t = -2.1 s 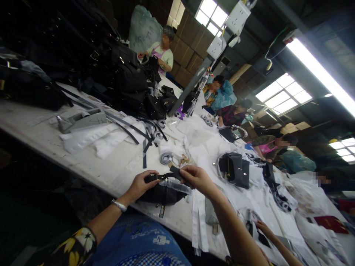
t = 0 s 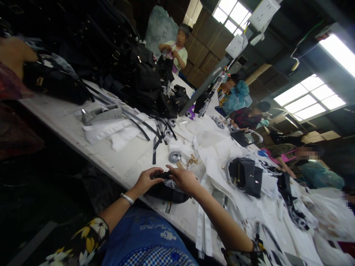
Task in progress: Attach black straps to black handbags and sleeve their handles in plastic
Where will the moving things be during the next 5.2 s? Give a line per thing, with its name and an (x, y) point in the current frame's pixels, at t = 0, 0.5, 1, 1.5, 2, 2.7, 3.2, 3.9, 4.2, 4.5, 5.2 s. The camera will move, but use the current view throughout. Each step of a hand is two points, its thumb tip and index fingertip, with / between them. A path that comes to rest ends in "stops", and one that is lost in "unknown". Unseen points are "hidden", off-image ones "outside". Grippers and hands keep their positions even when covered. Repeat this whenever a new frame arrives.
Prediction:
black strap: (164, 175) (161, 175) (160, 176) (160, 176) (159, 176) (162, 175) (161, 176) (161, 175) (161, 175) (161, 175) (155, 178)
left hand: (164, 179)/(163, 172) (162, 179)/(162, 172) (161, 181)/(161, 173) (162, 180)/(161, 173) (162, 180)/(160, 174) (159, 179)/(158, 174) (159, 179)/(159, 174) (158, 178)/(156, 175) (160, 177)/(157, 177) (158, 178)/(157, 176) (148, 182)/(146, 178)
right hand: (171, 176)/(167, 166) (167, 178)/(166, 173) (167, 177)/(167, 173) (165, 177)/(164, 175) (164, 178)/(163, 178) (169, 180)/(167, 173) (165, 181)/(164, 173) (163, 179)/(162, 174) (163, 179)/(162, 177) (163, 180)/(161, 175) (167, 177)/(164, 175)

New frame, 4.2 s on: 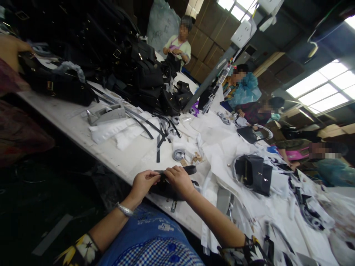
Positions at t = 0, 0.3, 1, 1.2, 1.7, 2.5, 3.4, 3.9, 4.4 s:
black handbag: (170, 188) (171, 189) (170, 186) (170, 187) (169, 186) (173, 185) (183, 192) (187, 196) (186, 197)
black strap: (164, 174) (164, 173) (158, 176) (160, 175) (144, 177) (171, 171) (178, 179) (179, 184) (180, 186)
left hand: (162, 176)/(160, 175) (161, 177)/(160, 175) (151, 180)/(150, 176) (154, 176)/(155, 176) (130, 178)/(128, 179) (168, 171)/(171, 169) (178, 180)/(180, 177) (179, 189)/(178, 178) (178, 190)/(179, 178)
right hand: (166, 177)/(165, 175) (166, 179)/(164, 173) (170, 176)/(167, 173) (169, 178)/(167, 174) (174, 177)/(171, 172) (179, 178)/(183, 165) (187, 180)/(176, 179) (182, 189)/(175, 192) (190, 192)/(184, 195)

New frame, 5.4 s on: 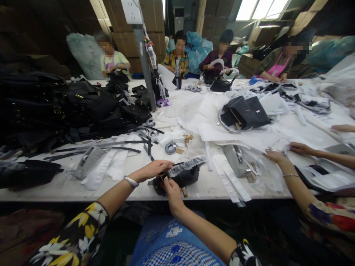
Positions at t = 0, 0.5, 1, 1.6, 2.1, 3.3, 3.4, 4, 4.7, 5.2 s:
black handbag: (177, 177) (182, 177) (182, 176) (184, 176) (185, 177) (183, 179) (182, 179) (176, 185) (177, 173) (176, 176)
black strap: (165, 174) (167, 177) (165, 178) (165, 181) (165, 183) (163, 186) (162, 186) hidden hidden hidden
left hand: (172, 163)/(175, 167) (175, 171)/(173, 175) (175, 171)/(172, 172) (170, 174)/(172, 173) (176, 171)/(170, 172) (167, 176)/(167, 175) (165, 176)/(166, 175) (162, 187)/(165, 181) (164, 182)/(162, 174) (165, 188)/(166, 184)
right hand: (166, 178)/(160, 182) (170, 174)/(161, 180) (164, 176)/(158, 180) (165, 177)/(167, 173) (163, 178)/(161, 181) (165, 181)/(162, 181) (163, 182)/(164, 180) (199, 155)/(192, 153) (186, 141)/(182, 143) (170, 194)/(172, 185)

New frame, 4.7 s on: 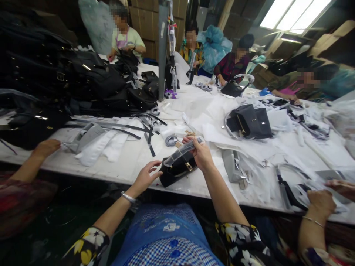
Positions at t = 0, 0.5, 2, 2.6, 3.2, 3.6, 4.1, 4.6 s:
left hand: (162, 171)/(161, 163) (162, 178)/(163, 174) (168, 172)/(167, 170) (170, 174)/(170, 171) (169, 176)/(168, 173) (174, 177)/(174, 170) unknown
right hand: (195, 136)/(189, 137) (167, 184)/(169, 176) (172, 172)/(175, 179) (173, 175)/(174, 178) (172, 176)/(171, 177) (182, 179)/(178, 172) (195, 170)/(196, 167) (190, 152)/(184, 151)

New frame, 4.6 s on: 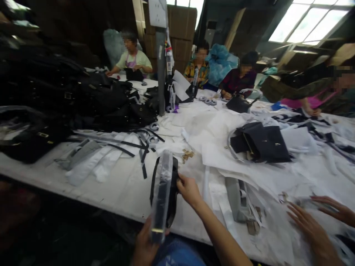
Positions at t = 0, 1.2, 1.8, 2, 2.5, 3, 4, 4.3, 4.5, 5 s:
black handbag: (164, 192) (173, 180) (169, 181) (169, 181) (169, 181) (169, 181) (169, 181) (169, 181) (169, 180) (169, 178)
black strap: hidden (174, 219) (155, 228) (154, 228) (154, 226) (157, 226) (155, 228) (163, 225) (165, 228) (170, 223)
clear plastic sleeve: hidden hidden (135, 245) (134, 245) (133, 245) (139, 240) (143, 241) (152, 238) (159, 238) (167, 231)
right hand: (179, 182)/(173, 179) (174, 217)/(179, 215) (164, 219)/(162, 217) (162, 217)/(161, 215) (162, 218)/(161, 215) (166, 217)/(165, 216) (159, 220)/(159, 219) (177, 215)/(175, 215) (177, 215)/(175, 215) (176, 212)/(176, 217)

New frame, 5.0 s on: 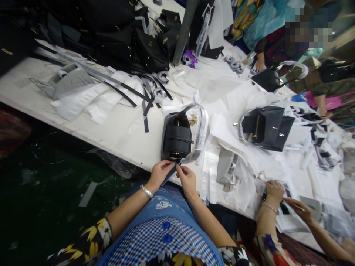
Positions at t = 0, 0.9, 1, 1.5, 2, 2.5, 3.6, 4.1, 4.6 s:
black handbag: (179, 137) (174, 141) (174, 142) (171, 149) (173, 153) (172, 147) (173, 152) stops
black strap: (170, 173) (169, 172) (168, 171) (162, 172) (165, 174) (164, 168) (163, 179) (165, 179) (168, 178)
clear plastic sleeve: (166, 178) (166, 175) (166, 174) (160, 176) (163, 178) (162, 173) (161, 181) (162, 183) (166, 181)
left hand: (174, 165)/(173, 165) (165, 178)/(171, 176) (164, 180)/(170, 177) (165, 176)/(164, 173) (169, 179)/(166, 171) (166, 172)/(164, 168) (167, 181)/(168, 172) (165, 181)/(167, 181) (169, 184)/(167, 185)
right hand: (178, 167)/(176, 170) (168, 169)/(169, 176) (168, 169)/(169, 177) (166, 170)/(165, 175) (236, 178)/(234, 182) (244, 188)/(237, 183) (166, 174)/(169, 179) (169, 180)/(167, 178) (164, 174)/(163, 172)

